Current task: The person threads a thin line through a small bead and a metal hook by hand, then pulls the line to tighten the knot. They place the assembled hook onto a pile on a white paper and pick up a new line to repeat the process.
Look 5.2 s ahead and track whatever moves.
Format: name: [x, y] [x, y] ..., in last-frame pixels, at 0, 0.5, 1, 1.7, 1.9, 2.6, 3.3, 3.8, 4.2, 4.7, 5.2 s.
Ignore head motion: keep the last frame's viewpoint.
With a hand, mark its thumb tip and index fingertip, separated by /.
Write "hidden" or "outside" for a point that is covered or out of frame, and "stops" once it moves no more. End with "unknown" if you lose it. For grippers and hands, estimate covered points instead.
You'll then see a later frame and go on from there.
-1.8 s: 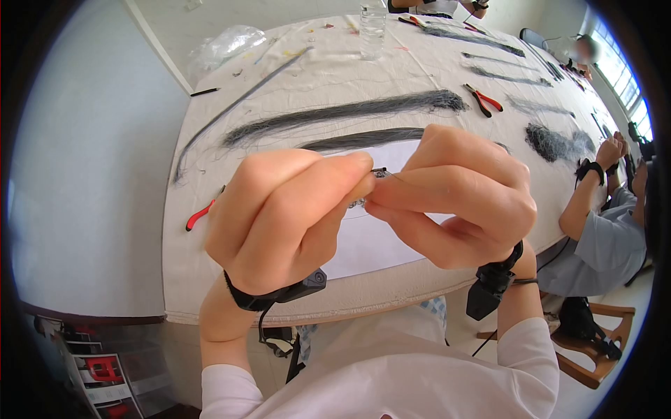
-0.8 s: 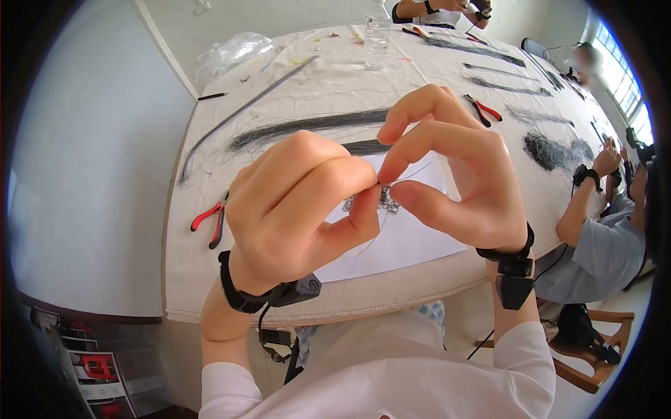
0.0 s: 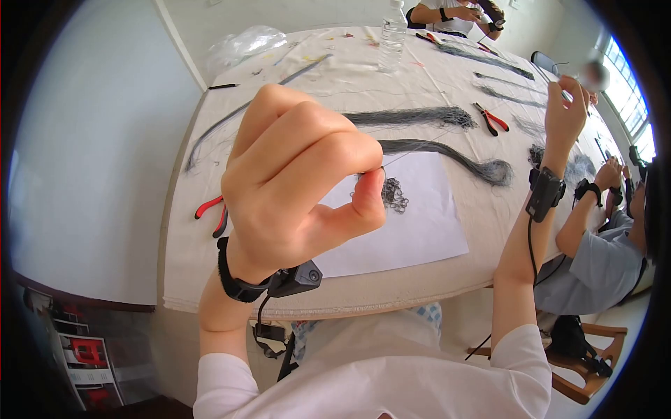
small dark metal fishing hook: [381, 169] [370, 168] [409, 175] [415, 176] [416, 177] [409, 169] [438, 166] [432, 174] [419, 177] stops
thin gray fishing line: [461, 126] [405, 159] [415, 202] [429, 169] [434, 167] [443, 165] [461, 214] [447, 220] [441, 224] stops
left hand: [351, 166]/[357, 161] [338, 172]/[345, 162] [375, 177]/[390, 174] [385, 167]/[389, 162] [388, 167]/[391, 163] [378, 158]/[384, 157] [393, 164]/[391, 160] [399, 185]/[406, 173] [382, 177]/[397, 174] [393, 182]/[400, 168] [391, 177]/[400, 172]
right hand: [553, 81]/[557, 82] [566, 83]/[573, 73] [430, 182]/[421, 168] [441, 163]/[451, 149] [448, 156]/[459, 146] [514, 153]/[507, 150] [496, 108]/[489, 126] [499, 114]/[488, 130] [485, 125]/[480, 144] [477, 126]/[477, 140] [482, 133]/[478, 147]

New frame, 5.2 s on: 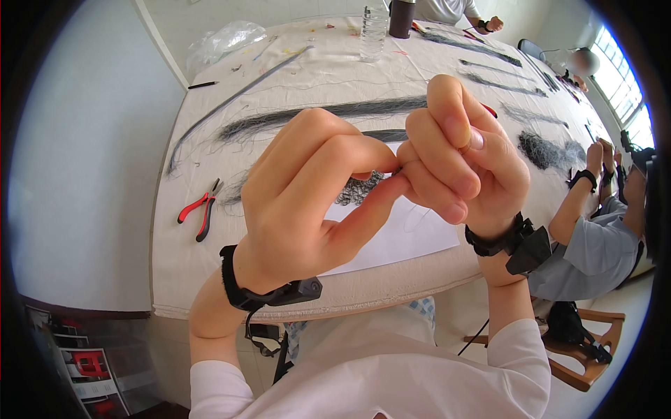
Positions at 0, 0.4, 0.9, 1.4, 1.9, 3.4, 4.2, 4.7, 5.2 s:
small dark metal fishing hook: [397, 172] [398, 184] [403, 197] [401, 195] [399, 193] [395, 178] [402, 177] [398, 169] [396, 170]
thin gray fishing line: [421, 218] [419, 164] [428, 168] [416, 192] [404, 217] [418, 198] [418, 197] [413, 141] [419, 188]
left hand: [369, 171]/[378, 166] [375, 189]/[374, 191] [376, 201]/[383, 204] [354, 182]/[357, 187] [363, 193]/[370, 194] [373, 177]/[373, 175] [347, 161]/[357, 155] [377, 175]/[374, 169] [388, 170]/[382, 170]
right hand: [470, 118]/[466, 134] [473, 126]/[464, 128] [441, 122]/[468, 118] [418, 172]/[429, 164] [399, 153]/[373, 191] [407, 174]/[413, 160] [409, 175]/[416, 159] [446, 145]/[422, 115] [387, 159]/[387, 143]

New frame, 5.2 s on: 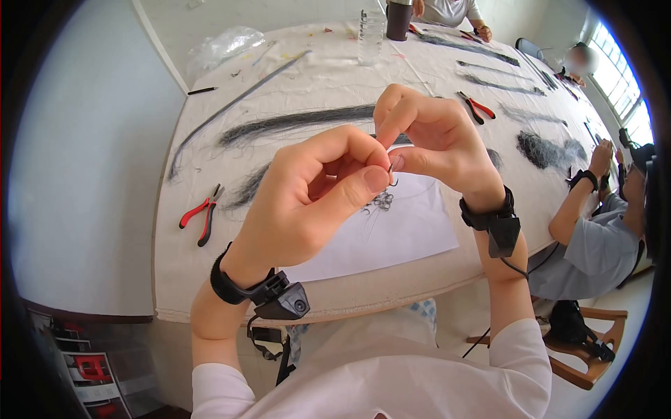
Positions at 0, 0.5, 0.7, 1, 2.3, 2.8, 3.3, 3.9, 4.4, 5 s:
small dark metal fishing hook: [392, 176] [385, 170] [380, 116] hidden hidden hidden hidden hidden hidden hidden
thin gray fishing line: [415, 194] [401, 199] [418, 192] [386, 113] hidden hidden hidden hidden hidden hidden
thin gray fishing line: hidden hidden hidden hidden hidden hidden [351, 150] [330, 150] [310, 128] [305, 135]
left hand: [384, 177]/[378, 176] [380, 170]/[380, 169] [395, 173]/[403, 173] [329, 129]/[337, 145] [285, 176]/[288, 168] [302, 162]/[304, 159] [307, 150]/[307, 150] [309, 146]/[303, 146] [254, 117]/[252, 117] [173, 138]/[173, 145]
right hand: [383, 165]/[384, 149] [387, 168]/[390, 157] [390, 110]/[391, 108] [432, 85]/[434, 83] [382, 152]/[382, 146] [384, 146]/[387, 143] [393, 142]/[395, 139] [347, 147]/[340, 133] [363, 125]/[363, 124] [426, 124]/[423, 124]

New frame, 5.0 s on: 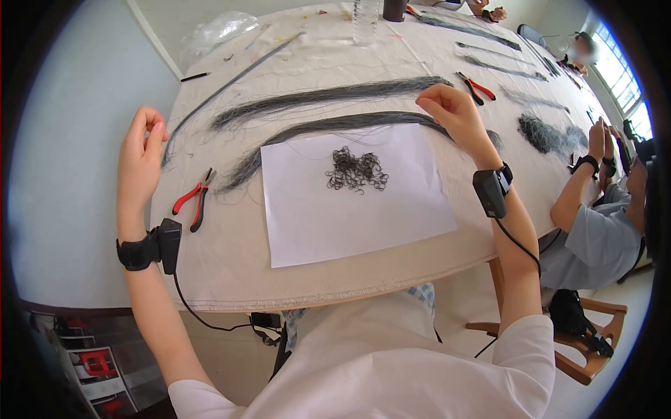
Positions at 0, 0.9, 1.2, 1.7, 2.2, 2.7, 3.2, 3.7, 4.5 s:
thin gray fishing line: [294, 113] [375, 139] [372, 138] [381, 137] [375, 169] [378, 82] [342, 52] [328, 76] [352, 57]
small dark metal fishing hook: hidden hidden hidden hidden hidden [367, 86] [334, 48] [315, 69] [285, 107]
left hand: [161, 124]/[161, 130] [308, 197]/[314, 188] [348, 191]/[346, 189] [353, 174]/[349, 172] [354, 169]/[346, 164] [354, 80]/[365, 76] [322, 52]/[330, 50] [278, 44]/[291, 53] [272, 88]/[279, 104]
right hand: [422, 102]/[419, 102] [437, 108]/[438, 109] [429, 121]/[429, 121] [416, 131]/[416, 130] [395, 177]/[394, 167] [397, 87]/[401, 81] [351, 63]/[359, 60] [361, 88]/[361, 81] [411, 45]/[419, 40]

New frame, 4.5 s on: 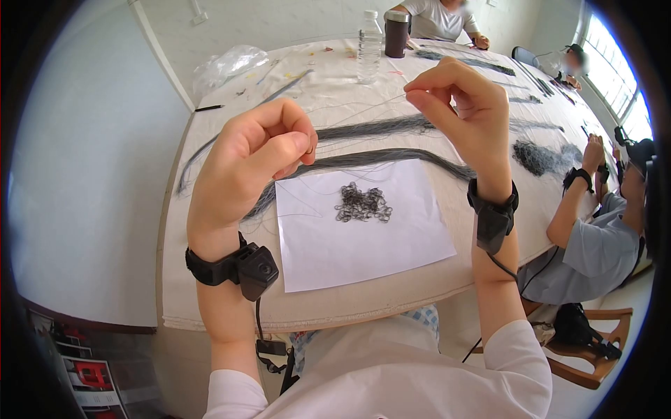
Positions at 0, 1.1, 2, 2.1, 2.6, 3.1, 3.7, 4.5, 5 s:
thin gray fishing line: [362, 111] [359, 162] [366, 144] [367, 143] [356, 111] [362, 113] [402, 114] [397, 195] [375, 213]
small dark metal fishing hook: [310, 153] hidden [363, 145] [361, 144] [338, 119] hidden hidden [369, 156] [370, 149]
left hand: [300, 137]/[304, 150] [356, 159]/[354, 170] [356, 151]/[350, 159] [353, 149]/[349, 159] [333, 126]/[324, 144] [255, 103]/[254, 120] [260, 107]/[261, 120] [352, 162]/[349, 165] [377, 180]/[372, 180]
right hand: [409, 96]/[415, 92] [374, 161]/[369, 152] [380, 144]/[382, 135] [382, 145]/[385, 140] [331, 214]/[306, 194] [564, 89]/[551, 124] [597, 108]/[599, 121] [447, 81]/[356, 80] [429, 105]/[341, 93]

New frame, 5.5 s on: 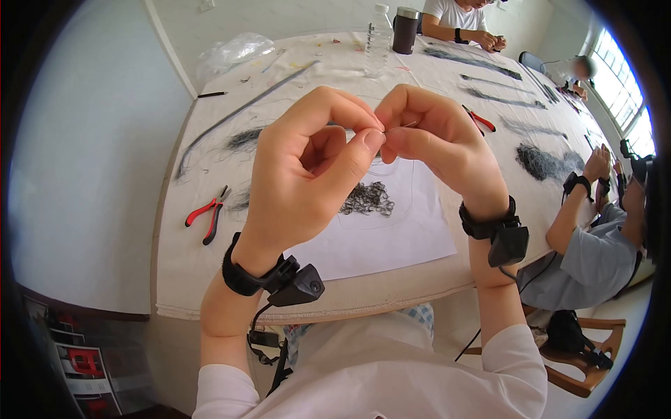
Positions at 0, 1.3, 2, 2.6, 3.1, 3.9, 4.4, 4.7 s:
thin gray fishing line: [409, 173] [390, 157] [385, 159] [390, 158] [388, 159] [403, 137] [392, 160] [388, 162]
small dark metal fishing hook: [384, 132] [384, 151] [382, 146] [387, 142] [385, 140] [388, 143] [387, 143] [381, 146]
left hand: [370, 140]/[365, 143] [363, 163]/[371, 152] [355, 159]/[362, 146] [358, 153]/[371, 139] stops
right hand: [388, 132]/[376, 130] [412, 156]/[405, 142] [398, 159]/[394, 134] [405, 148]/[402, 129] [404, 144]/[400, 128] [411, 143]/[407, 131] [413, 145]/[407, 133] [408, 147]/[400, 139]

